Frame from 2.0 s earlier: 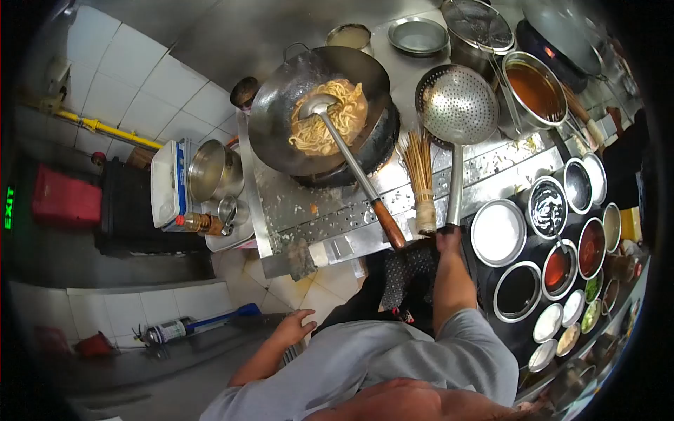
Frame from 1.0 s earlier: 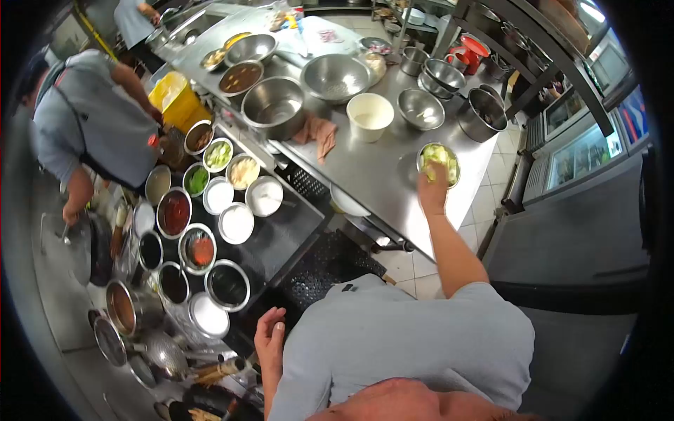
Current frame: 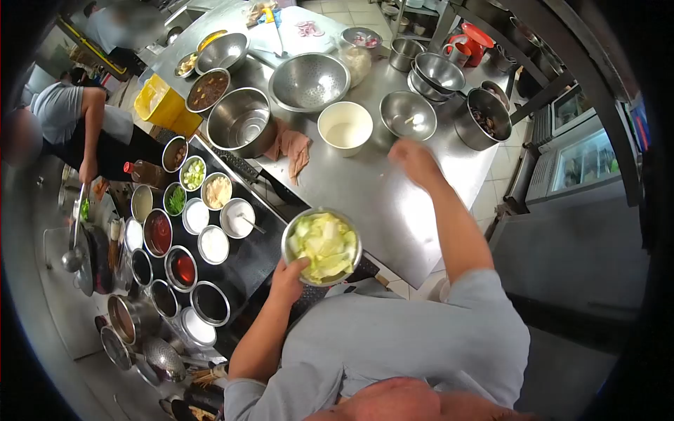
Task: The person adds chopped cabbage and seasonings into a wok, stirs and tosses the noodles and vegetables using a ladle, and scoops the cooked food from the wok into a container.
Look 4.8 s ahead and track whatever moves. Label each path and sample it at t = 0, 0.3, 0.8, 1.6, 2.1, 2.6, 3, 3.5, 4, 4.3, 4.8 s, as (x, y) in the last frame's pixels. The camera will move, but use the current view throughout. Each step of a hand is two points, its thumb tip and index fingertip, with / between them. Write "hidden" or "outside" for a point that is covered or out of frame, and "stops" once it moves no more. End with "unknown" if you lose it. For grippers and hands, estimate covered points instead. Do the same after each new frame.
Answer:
steel ladle with wooden handle: (216, 419) (216, 419) (216, 419) (216, 419) (216, 419) (216, 419) (216, 419) outside (185, 416) (190, 419) outside
steel cabbage bowl: (321, 247) (286, 275) (266, 293) (256, 280) (253, 277) (228, 376) outside outside outside outside outside
shallow steel bowl: (408, 116) (411, 115) (410, 139) (439, 158) (422, 157) hidden hidden hidden hidden hidden hidden
left hand: (305, 262)/(307, 245) (271, 292)/(270, 272) (257, 315)/(252, 289) (249, 301)/(241, 277) (246, 298)/(241, 277) (245, 398)/(237, 387) outside outside outside outside outside
right hand: (394, 156)/(394, 155) (407, 122)/(404, 118) (400, 150)/(403, 152) (413, 176)/(421, 169) (429, 153)/(433, 159) (188, 332)/(193, 334) outside (213, 419)/(209, 412) (193, 407)/(187, 403) (199, 409)/(191, 407) outside

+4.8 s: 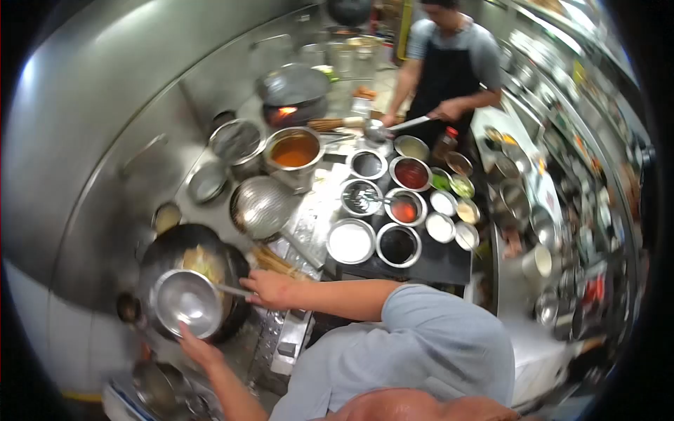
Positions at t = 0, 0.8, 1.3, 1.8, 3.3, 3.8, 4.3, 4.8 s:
black wok: (184, 263) (184, 263) (184, 263) (184, 263) (192, 288) (198, 296) (197, 296) (192, 288)
steel ladle with wooden handle: (232, 290) hidden hidden (240, 298) (210, 281) (234, 290) (227, 281) (194, 280)
steel cabbage bowl: (187, 304) (552, 306) (556, 289) stops
grey cloth: (277, 379) (277, 379) (277, 379) (277, 379) (245, 313) (252, 327) (249, 324) (241, 318)
white paper tub: (537, 262) (537, 262) (543, 260) (534, 278) stops
left hand: (177, 322)/(185, 314) (502, 306)/(506, 296) (461, 313)/(457, 303) (342, 350)/(334, 346) (223, 324)/(231, 315) (243, 322)/(243, 322) (236, 326)/(238, 324) (222, 325)/(229, 316)
right hand: (252, 294)/(254, 285) (554, 321)/(549, 322) (536, 279)/(540, 275) (492, 267)/(491, 253) (255, 265)/(243, 257) (293, 265)/(271, 259) (298, 273)/(279, 261) (236, 270)/(216, 263)

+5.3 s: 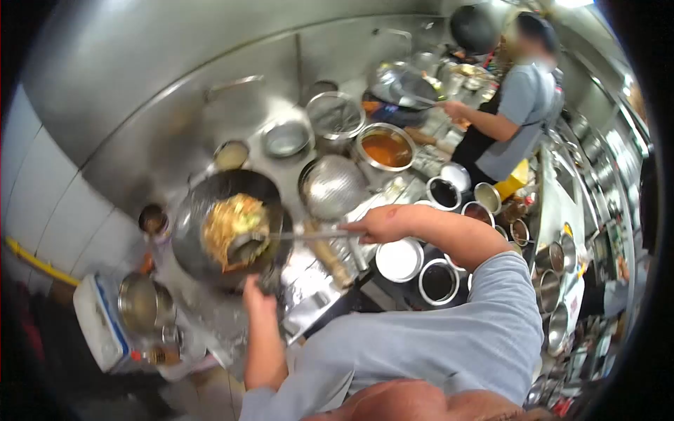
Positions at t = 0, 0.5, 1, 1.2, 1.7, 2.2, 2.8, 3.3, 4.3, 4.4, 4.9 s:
black wok: (227, 228) (236, 254) (226, 232) (228, 230) (231, 235) (240, 255) (238, 247) (229, 228) (227, 247) (230, 230) (230, 230)
steel ladle with wooden handle: (295, 236) (279, 246) (266, 212) (241, 222) (277, 249) (268, 250) (268, 251) (256, 213) (299, 252) (350, 287) (469, 325)
grey cloth: (268, 284) (295, 328) (251, 293) (250, 289) (254, 300) (271, 332) (267, 324) (249, 290) (263, 290) (275, 298) (367, 341)
left hand: (255, 275)/(260, 271) (274, 315)/(277, 308) (251, 276)/(252, 277) (245, 275)/(250, 271) (259, 281)/(263, 281) (278, 312)/(281, 310) (276, 310)/(278, 307) (254, 275)/(256, 274) (250, 273)/(253, 274) (249, 278)/(255, 278) (333, 328)/(336, 326)
right hand: (362, 244)/(339, 227) (338, 264)/(320, 249) (307, 236)/(301, 217) (276, 236)/(270, 221) (362, 244)/(335, 226) (339, 262)/(318, 243) (337, 273)/(320, 252) (288, 235)/(283, 217) (335, 294)/(340, 285) (359, 312)/(363, 307) (464, 369)/(474, 349)

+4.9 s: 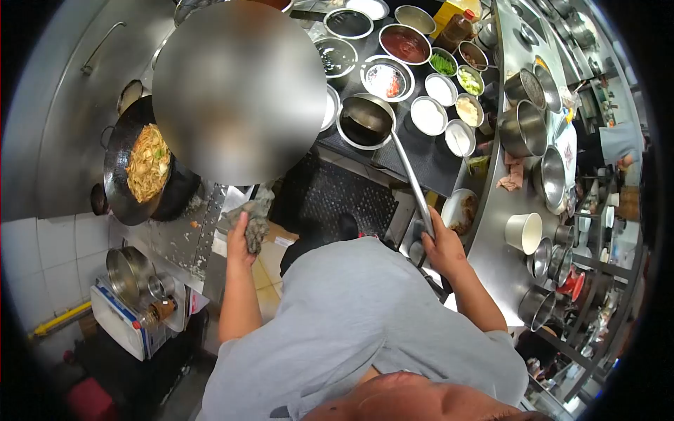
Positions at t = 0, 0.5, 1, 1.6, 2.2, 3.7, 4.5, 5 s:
black wok: (139, 161) (139, 161) (139, 161) (139, 161) (138, 165) (138, 166) (139, 173) (148, 183)
steel ladle with wooden handle: (408, 171) (418, 175) (411, 170) (157, 161) (142, 159) (130, 166) (153, 158) (159, 150)
grey cloth: (253, 221) (255, 233) (234, 221) (185, 234) (171, 194) (173, 201) (172, 206) (191, 221)
left hand: (240, 214)/(249, 210) (247, 227)/(253, 221) (216, 211)/(225, 206) (176, 233)/(182, 223) (151, 203)/(163, 190) (162, 194)/(166, 191) (161, 196)/(164, 195) (184, 218)/(185, 215)
right hand: (424, 236)/(432, 205) (432, 236)/(433, 212) (424, 242)/(420, 221) (200, 183)/(195, 161) (172, 133)/(159, 132) (152, 171)/(148, 163) (195, 121)/(169, 125) (209, 135)/(179, 131)

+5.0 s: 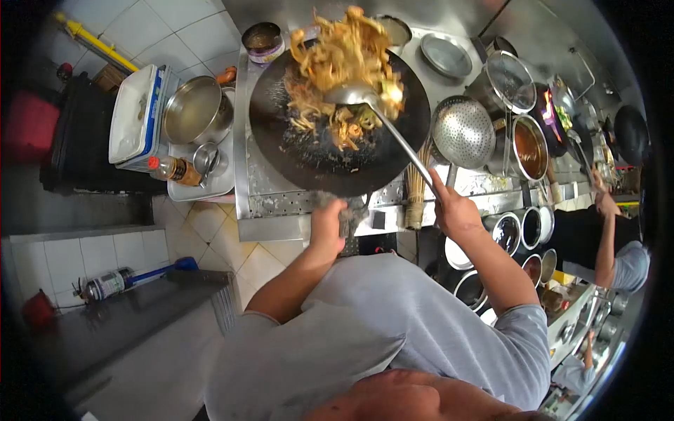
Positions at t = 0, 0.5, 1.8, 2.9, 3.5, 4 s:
black wok: (340, 121) (345, 89) (339, 101) (345, 89) stops
steel ladle with wooden handle: (400, 142) (403, 96) (394, 149) (403, 141) (413, 214) (457, 323)
grey cloth: (342, 213) (345, 169) (340, 181) (294, 220) hidden hidden
left hand: (340, 203)/(342, 200) (344, 153)/(345, 154) (345, 176)/(346, 177) (308, 224)/(292, 214) (362, 292)/(367, 265) (399, 367)/(402, 350)
right hand: (441, 207)/(434, 169) (414, 141)/(415, 114) (442, 209)/(431, 172) (397, 208)/(408, 195) (455, 339)/(462, 332) (476, 364)/(476, 361)

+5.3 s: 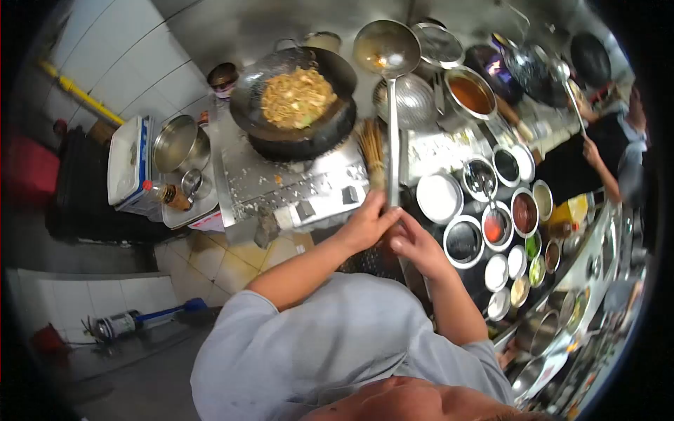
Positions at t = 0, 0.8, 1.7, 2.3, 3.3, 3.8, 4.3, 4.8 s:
steel ladle with wooden handle: (393, 132) (313, 118) (329, 115) (332, 97) (348, 87) (315, 117) (319, 133) (319, 133)
grey cloth: (265, 228) (253, 210) (284, 129) (289, 140) (287, 136) (293, 137) (303, 138) (310, 147)
left hand: (388, 209)/(390, 194) (266, 218)/(258, 215) (283, 133)/(295, 139) (302, 144)/(305, 144) (294, 140)/(295, 141) (298, 138)/(301, 141) stops
right hand: (398, 238)/(395, 218) (313, 125)/(309, 128) (342, 131)/(341, 130) (372, 135)/(360, 108) (361, 116)/(361, 94) (356, 132)/(346, 113) (388, 202)/(383, 203) (389, 203)/(395, 204)

